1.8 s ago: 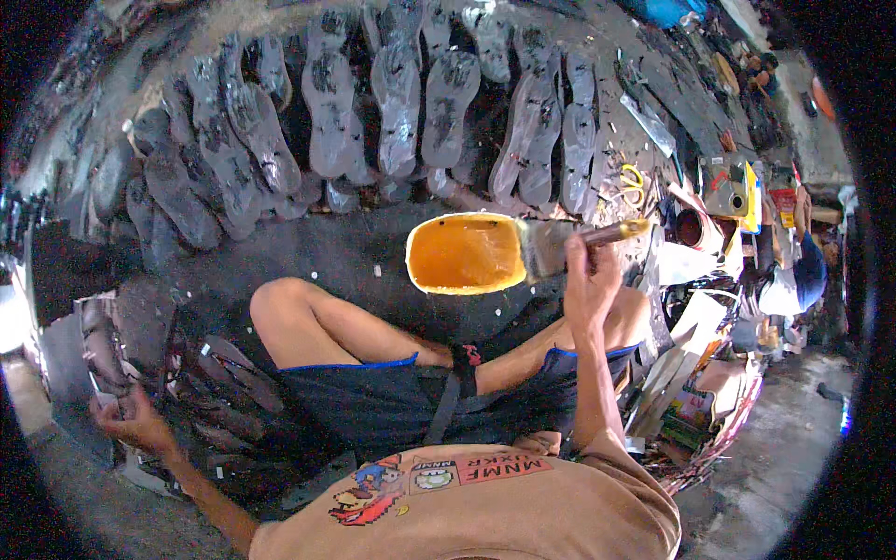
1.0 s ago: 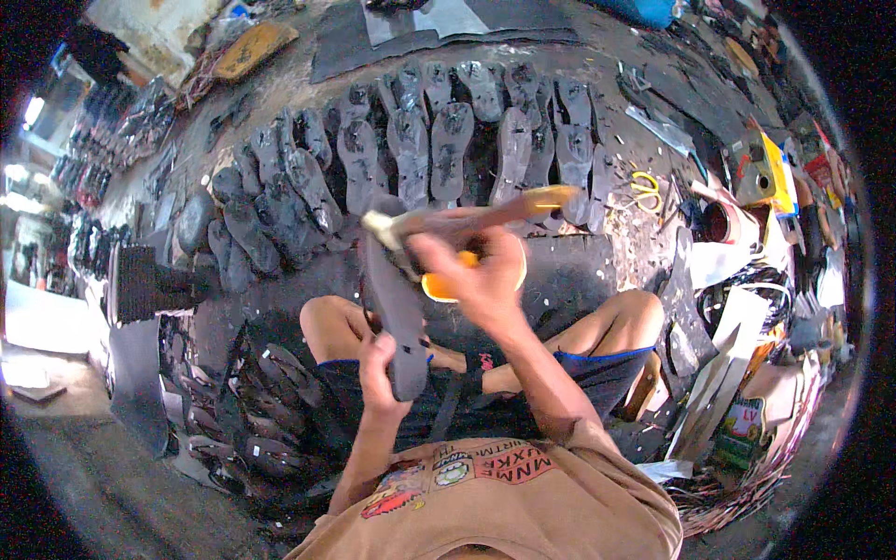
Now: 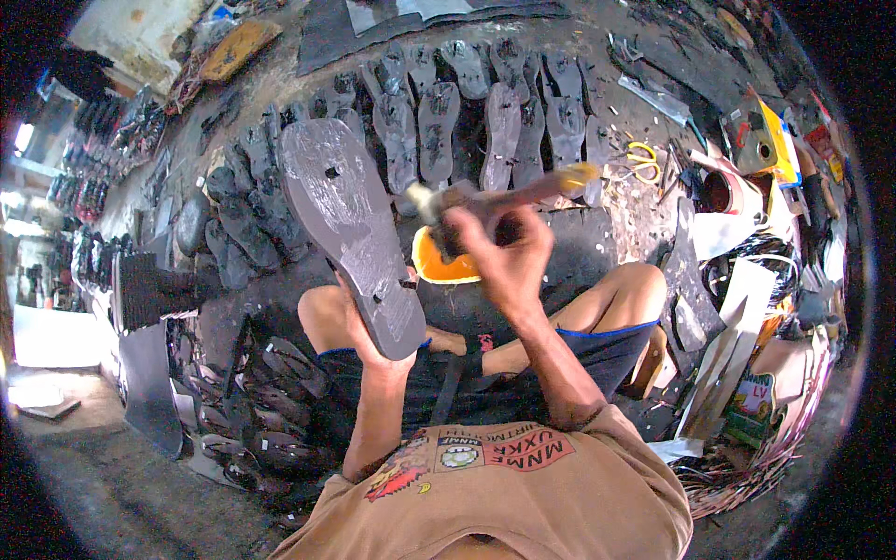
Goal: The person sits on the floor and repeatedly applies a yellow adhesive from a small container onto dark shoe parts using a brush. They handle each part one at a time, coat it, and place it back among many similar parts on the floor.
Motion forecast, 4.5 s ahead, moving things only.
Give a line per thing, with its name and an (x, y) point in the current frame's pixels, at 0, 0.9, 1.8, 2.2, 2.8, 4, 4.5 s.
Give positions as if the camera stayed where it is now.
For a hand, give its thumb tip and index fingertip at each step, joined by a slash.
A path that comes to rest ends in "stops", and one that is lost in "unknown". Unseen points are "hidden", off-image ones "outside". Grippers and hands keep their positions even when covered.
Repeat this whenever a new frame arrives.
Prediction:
wide glue brush with yellow-tipped handle: (490, 204) (685, 224) (557, 213) (525, 281) (588, 208) (493, 140) (441, 253)
dark flip-flop sandal: hidden hidden hidden (217, 458) (192, 377) (413, 280) (363, 226)
left hand: (337, 285)/(372, 253) (482, 206)/(480, 189) (214, 435)/(208, 441) (222, 442)/(216, 449) (224, 413)/(209, 408) (376, 334)/(404, 295) (341, 296)/(375, 253)
right hand: (454, 225)/(474, 216) (663, 211)/(675, 211) (546, 215)/(553, 214) (529, 268)/(539, 263) (599, 201)/(588, 204) (442, 160)/(463, 164) (395, 279)/(418, 255)

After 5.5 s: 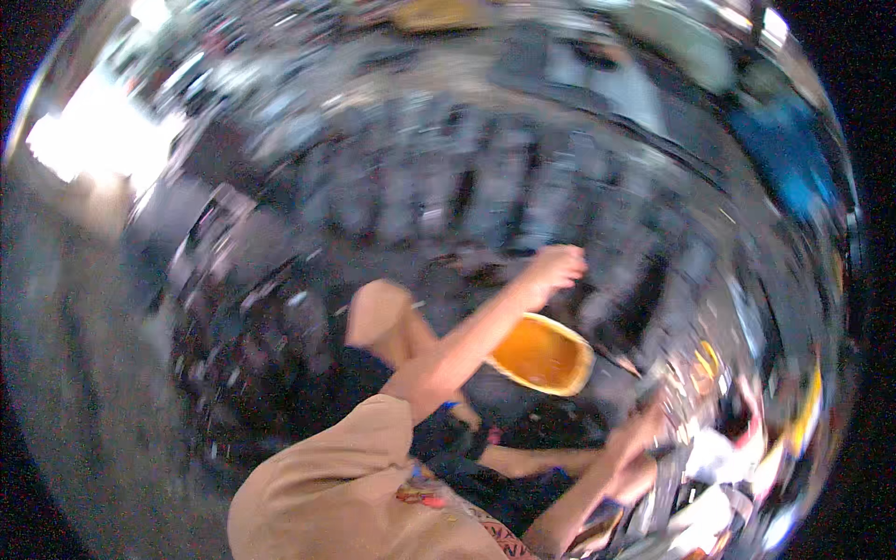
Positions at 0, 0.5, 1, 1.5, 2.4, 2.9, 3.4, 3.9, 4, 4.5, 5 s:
wide glue brush with yellow-tipped handle: (658, 409) (662, 428) (626, 396) (632, 412) (639, 349) (615, 377) outside (682, 523) (687, 487) (597, 370) (635, 419)
dark flip-flop sandal: hidden hidden (219, 248) (399, 330) (487, 342) (493, 288) (708, 296) hidden hidden hidden (698, 289)
left hand: (577, 257)/(582, 256) (207, 293)/(193, 291) (223, 278)/(194, 266) (390, 388)/(387, 361) (447, 391)/(490, 363) (447, 338)/(490, 313) (669, 332)/(688, 320) (651, 390)/(660, 359) (504, 297)/(508, 267) (221, 264)/(213, 261) (249, 283)/(235, 265)
right hand: (664, 398)/(665, 394) (647, 398)/(648, 398) (616, 387)/(621, 386) (628, 408)/(627, 405) (626, 336)/(627, 340) (577, 366)/(594, 367) (673, 554)/(671, 551) (681, 498)/(679, 497) (666, 445)/(671, 443) (599, 371)/(603, 377) (636, 413)/(644, 412)

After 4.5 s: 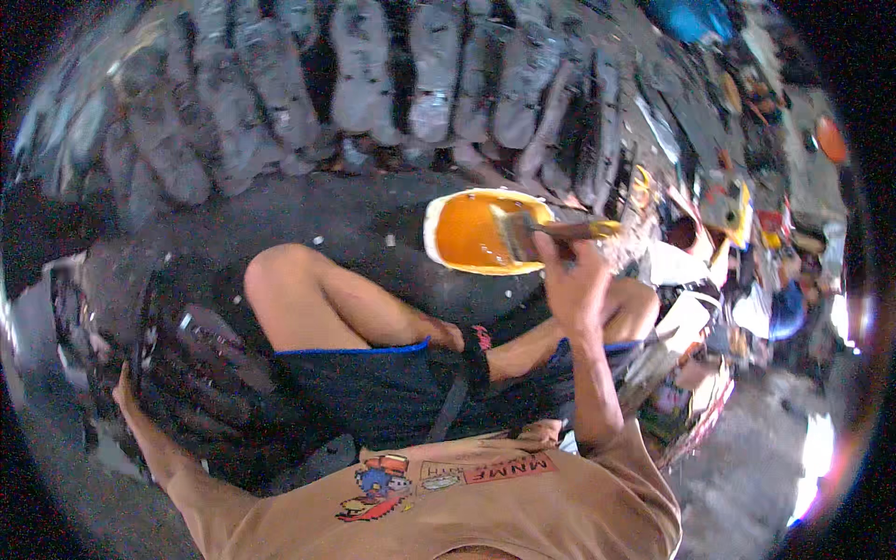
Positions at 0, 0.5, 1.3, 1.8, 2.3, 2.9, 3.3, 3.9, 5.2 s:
wide glue brush with yellow-tipped handle: (553, 234) (597, 261) (639, 192) (583, 319) (594, 242) (617, 270) (621, 263) (582, 240) (612, 231)
dark flip-flop sandal: hidden (99, 346) (458, 299) (415, 225) (406, 220) (398, 36) (395, 54) stops
dark flip-flop sandal: hidden hidden hidden hidden hidden hidden hidden (104, 416) (387, 274)
left hand: (95, 349)/(88, 352) (124, 370)/(99, 364) (429, 349)/(446, 298) (388, 321)/(427, 259) (400, 291)/(411, 235) (367, 44)/(386, 45) (84, 343)/(76, 344) (81, 399)/(68, 399) (368, 322)/(394, 285)
right hand: (558, 235)/(562, 238) (598, 256)/(601, 250) (612, 180)/(610, 174) (556, 330)/(571, 302) (557, 258)/(565, 251) (605, 259)/(599, 253) (605, 276)/(621, 249) (579, 235)/(580, 231) (616, 226)/(602, 215)

